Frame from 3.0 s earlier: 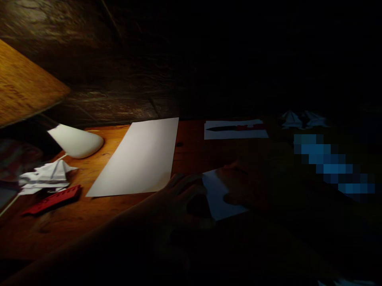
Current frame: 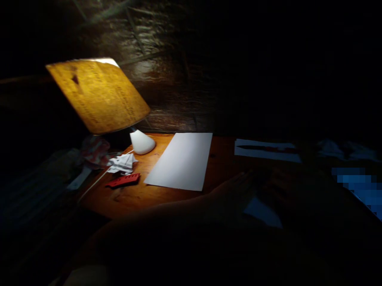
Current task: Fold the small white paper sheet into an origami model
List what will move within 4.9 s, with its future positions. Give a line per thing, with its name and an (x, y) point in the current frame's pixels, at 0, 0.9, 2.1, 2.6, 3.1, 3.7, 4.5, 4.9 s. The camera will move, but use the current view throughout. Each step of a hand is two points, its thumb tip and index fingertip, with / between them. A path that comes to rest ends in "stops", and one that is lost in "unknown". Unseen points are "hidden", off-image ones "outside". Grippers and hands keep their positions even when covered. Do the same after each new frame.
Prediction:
small white paper sheet: (261, 209) (247, 193) (251, 191) (246, 192) (247, 174) (257, 159) (256, 154) (249, 173)
left hand: (258, 221)/(261, 185) (241, 183)/(240, 172) (238, 163)/(233, 170) (236, 163)/(230, 169) (238, 163)/(235, 166) (239, 158)/(231, 166) (236, 160)/(231, 171) (239, 162)/(234, 170)
right hand: (266, 183)/(269, 188) (259, 182)/(260, 178) (264, 173)/(262, 181) (265, 175)/(263, 185) (267, 165)/(265, 174) (263, 180)/(258, 175) (264, 179)/(261, 175) (265, 193)/(256, 188)

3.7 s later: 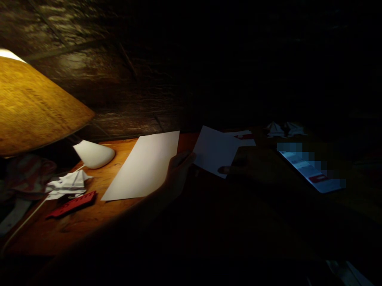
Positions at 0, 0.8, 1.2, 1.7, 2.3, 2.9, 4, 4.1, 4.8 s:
small white paper sheet: (215, 151) (215, 147) (210, 166) (215, 183) (220, 213) (220, 211) (227, 176) (222, 176) (209, 179)
left hand: (199, 153)/(195, 163) (197, 155)/(195, 167) (199, 158)/(198, 165) (204, 165)/(197, 175) (220, 183)/(206, 186) (219, 179)/(208, 183) (203, 163)/(209, 154) (204, 163)/(208, 153) (205, 165)/(205, 160)
right hand: (221, 169)/(219, 166) (223, 169)/(222, 165) (223, 181)/(218, 178) (222, 165)/(226, 171) (217, 178)/(224, 181) (218, 174)/(224, 179) (231, 148)/(234, 156) (228, 151)/(231, 157) (224, 167)/(218, 160)

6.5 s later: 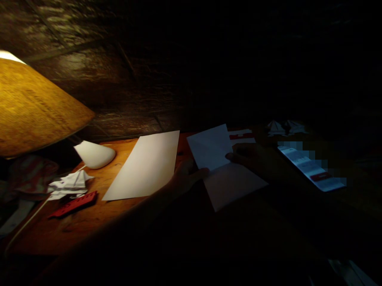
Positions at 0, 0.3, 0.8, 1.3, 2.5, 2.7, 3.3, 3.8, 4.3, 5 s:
small white paper sheet: (221, 167) (221, 172) (228, 183) (233, 190) (234, 196) (234, 197) stops
right hand: (224, 154)/(232, 162) (225, 157)/(226, 157) (229, 162)/(228, 155) (227, 165)/(228, 154) (223, 177)/(223, 174) (223, 178)/(222, 175) (225, 174)/(221, 175) (223, 176)/(221, 170) (223, 178)/(222, 173) (223, 180)/(223, 175)

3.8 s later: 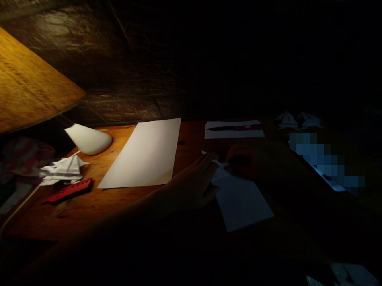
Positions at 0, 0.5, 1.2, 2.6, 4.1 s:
right hand: (227, 169)/(225, 163) (227, 171)/(226, 166) (226, 173)/(226, 168) (228, 174)/(224, 172) (227, 174)/(224, 171)

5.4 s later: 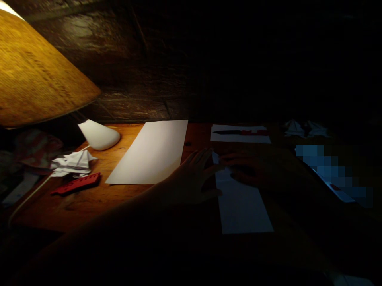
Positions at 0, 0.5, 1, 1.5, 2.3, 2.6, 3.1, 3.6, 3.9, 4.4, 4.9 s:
left hand: (220, 193)/(224, 167) (215, 174)/(216, 158) (217, 180)/(216, 161) (218, 182)/(218, 163) (217, 178)/(216, 158) (218, 178)/(218, 157) (216, 178)/(217, 155) (219, 178)/(226, 164) (217, 178)/(225, 166) (217, 177)/(223, 165) (217, 177)/(227, 162)

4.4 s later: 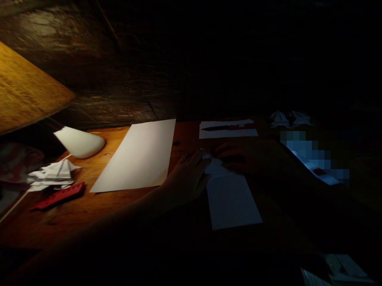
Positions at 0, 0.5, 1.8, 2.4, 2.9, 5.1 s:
small white paper sheet: (229, 191) (229, 192) (229, 192) (229, 192) (229, 193) (225, 209)
right hand: (224, 166)/(214, 159) (224, 168)/(214, 159) (227, 169)/(226, 165) (227, 169)/(213, 159) (227, 169)/(225, 173) (225, 179)/(221, 180)

